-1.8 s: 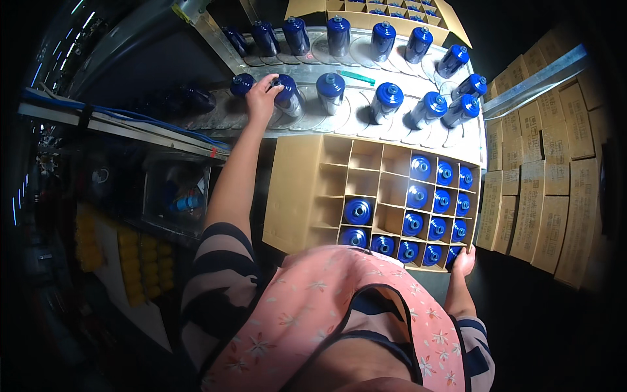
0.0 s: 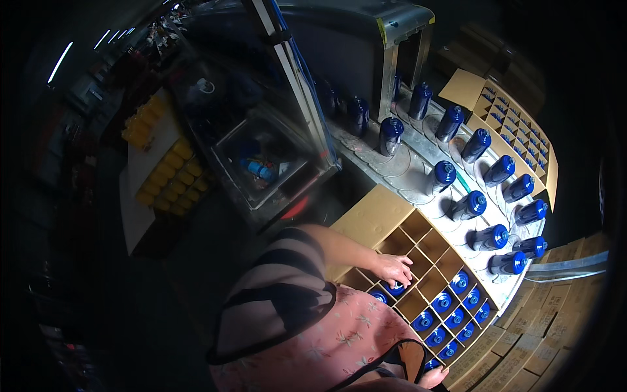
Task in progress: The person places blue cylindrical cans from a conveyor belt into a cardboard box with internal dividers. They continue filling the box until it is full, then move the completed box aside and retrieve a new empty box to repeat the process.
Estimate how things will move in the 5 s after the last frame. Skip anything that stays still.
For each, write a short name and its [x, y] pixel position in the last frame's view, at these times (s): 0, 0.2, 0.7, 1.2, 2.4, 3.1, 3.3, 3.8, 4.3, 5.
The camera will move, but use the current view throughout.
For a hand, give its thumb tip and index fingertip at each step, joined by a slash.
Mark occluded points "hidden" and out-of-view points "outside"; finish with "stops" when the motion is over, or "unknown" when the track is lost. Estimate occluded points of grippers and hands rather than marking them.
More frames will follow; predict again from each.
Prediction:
cardboard box with dividers: [421, 286] [422, 288] [406, 293] [410, 301] [418, 298] [413, 298] [413, 299] [409, 301] stops
blue bottle: [395, 284] [389, 280] [408, 155] [472, 181] [485, 202] [485, 202] [485, 202] [485, 202] [485, 202] hidden
blue bottle: hidden hidden hidden hidden [425, 155] [425, 155] [443, 166] [468, 187] [495, 226] [495, 226]
left hand: [392, 290]/[404, 288] [391, 286]/[402, 283] [396, 168]/[404, 156] [456, 185]/[458, 174] [373, 245]/[373, 231] [405, 166]/[409, 151] [430, 162]/[434, 152] [445, 190]/[453, 179] [457, 268]/[467, 264] [459, 283]/[467, 287]
right hand: [445, 364]/[451, 365] [442, 370]/[446, 369] [434, 373]/[441, 373] [441, 377]/[447, 375] stops

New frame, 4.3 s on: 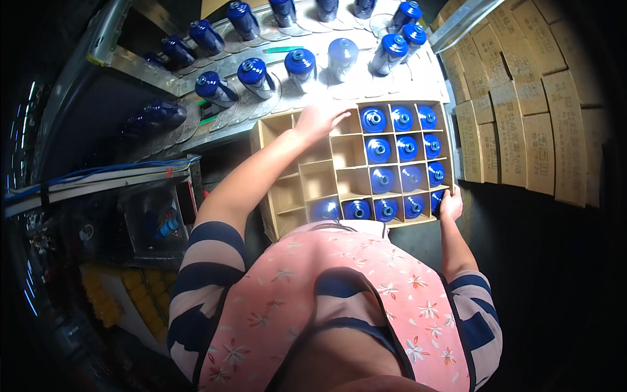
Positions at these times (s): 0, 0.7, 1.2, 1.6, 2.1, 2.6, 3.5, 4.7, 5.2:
cardboard box with dividers: [353, 167] [353, 171] [359, 167] [361, 164] [365, 162] [370, 174] [360, 165] hidden [341, 173]
blue bottle: [373, 120] [373, 122] [358, 112] [211, 147] [133, 122] [158, 116] [185, 106] stops
blue bottle: hidden hidden [173, 99] [173, 99] [173, 99] [173, 99] [332, 52] [361, 70] [361, 70]
left hand: [348, 118]/[354, 106] [370, 121]/[380, 117] [334, 119]/[339, 101] [194, 153]/[182, 139] [120, 120]/[114, 121] [149, 107]/[140, 103] [334, 58]/[327, 48] [338, 81]/[333, 61] [290, 163]/[267, 142]

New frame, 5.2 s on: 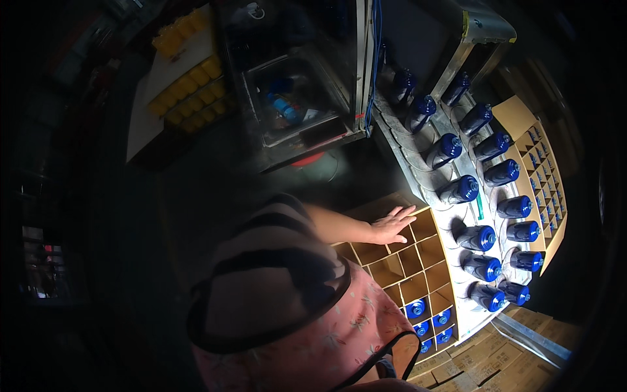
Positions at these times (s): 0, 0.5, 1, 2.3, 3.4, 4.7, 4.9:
cardboard box with dividers: [397, 279] [392, 277] [382, 290] [380, 238] [337, 205] [306, 170] [306, 170]
blue bottle: [369, 283] [369, 283] [369, 283] [290, 192] [241, 120] outside outside
blue bottle: hidden hidden hidden hidden [358, 13] [369, 5] outside
left hand: [402, 243]/[415, 219] [390, 209]/[405, 190] [381, 201]/[389, 186] [260, 182]/[269, 187] [238, 124]/[252, 125] outside outside
right hand: [393, 354]/[397, 355] [388, 359]/[392, 360] [372, 378]/[377, 381] [391, 287]/[405, 291] [276, 302]/[287, 312] [390, 31]/[403, 28] [398, 32]/[410, 30]

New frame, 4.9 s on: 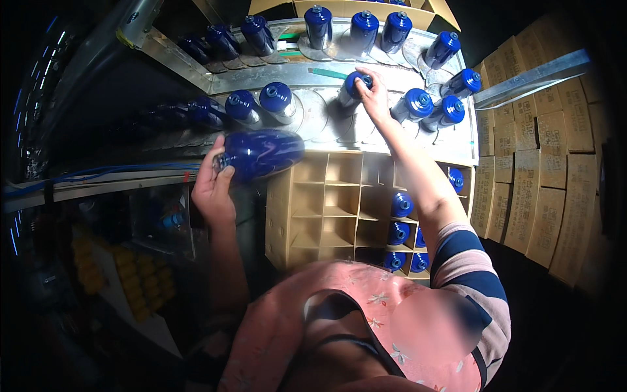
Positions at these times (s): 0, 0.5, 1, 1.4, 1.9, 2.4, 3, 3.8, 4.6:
cardboard box with dividers: [372, 214] [372, 214] [372, 214] [387, 207] [380, 208] [375, 197] [379, 196] [374, 206] [372, 226]
blue bottle: [261, 155] [409, 101] [431, 113] [431, 113] [431, 113] hidden hidden hidden hidden
blue bottle: [355, 90] [427, 113] [457, 118] [486, 124] [486, 124] hidden hidden hidden hidden
left hand: [230, 168]/[219, 143] [382, 94]/[378, 79] [339, 99]/[332, 75] [357, 95]/[350, 80] [277, 82]/[266, 69] [283, 78]/[271, 60] [279, 96]/[273, 82] [269, 258]/[263, 246] [254, 270]/[250, 258]
right hand: [356, 80]/[357, 68] [409, 99]/[418, 90] [444, 101]/[456, 97] [483, 158]/[490, 152] [471, 185]/[466, 185] [472, 185]/[467, 185] [483, 199]/[475, 201] [491, 199]/[490, 210] [506, 221]/[497, 233]

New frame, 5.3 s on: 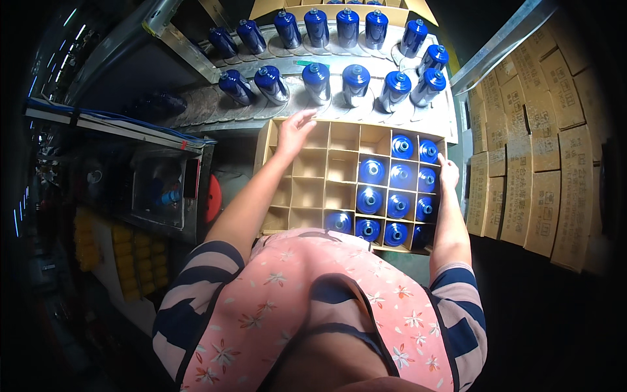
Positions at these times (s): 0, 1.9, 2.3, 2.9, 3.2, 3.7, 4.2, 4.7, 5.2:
cardboard box with dividers: [351, 184] [354, 180] [353, 175] [356, 176] [357, 177] [365, 162] [367, 161] [363, 164] [346, 169]
blue bottle: [371, 171] [371, 171] [370, 162] [368, 133] [333, 70] [318, 62] [346, 71] [370, 78] [370, 78]
left hand: [314, 124]/[315, 112] [348, 134]/[352, 123] [385, 171]/[395, 158] [368, 127]/[375, 109] [343, 68]/[343, 55] [338, 54]/[333, 35] [347, 66]/[344, 53] [350, 96]/[351, 82] [313, 218]/[321, 209]

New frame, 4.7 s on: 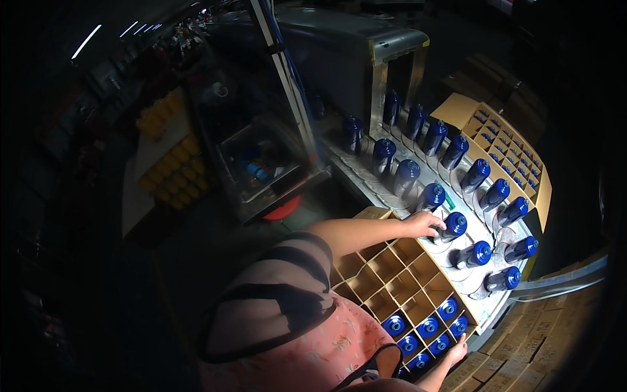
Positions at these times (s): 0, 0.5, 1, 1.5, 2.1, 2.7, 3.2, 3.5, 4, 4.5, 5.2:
cardboard box with dividers: [402, 294] [388, 287] [387, 291] [381, 288] [397, 296] [391, 314] [396, 317] [395, 314] [396, 315] stops
blue bottle: [448, 309] [448, 309] [448, 309] [448, 309] [440, 307] [419, 233] [437, 198] [443, 208] [457, 228] stops
left hand: [436, 236]/[443, 228] [345, 291]/[354, 290] [348, 301]/[360, 305] [416, 300]/[433, 294] [437, 312]/[449, 310] [411, 220]/[423, 203] [443, 192]/[447, 182] [449, 204]/[455, 195] [438, 180]/[443, 168] [454, 221]/[461, 212] [402, 151]/[401, 141]
right hand: [465, 333]/[460, 342] [465, 332]/[459, 343] [461, 331]/[457, 343] [459, 333]/[455, 341] [451, 335]/[463, 329] [460, 348]/[470, 342] [460, 352]/[468, 346] stops

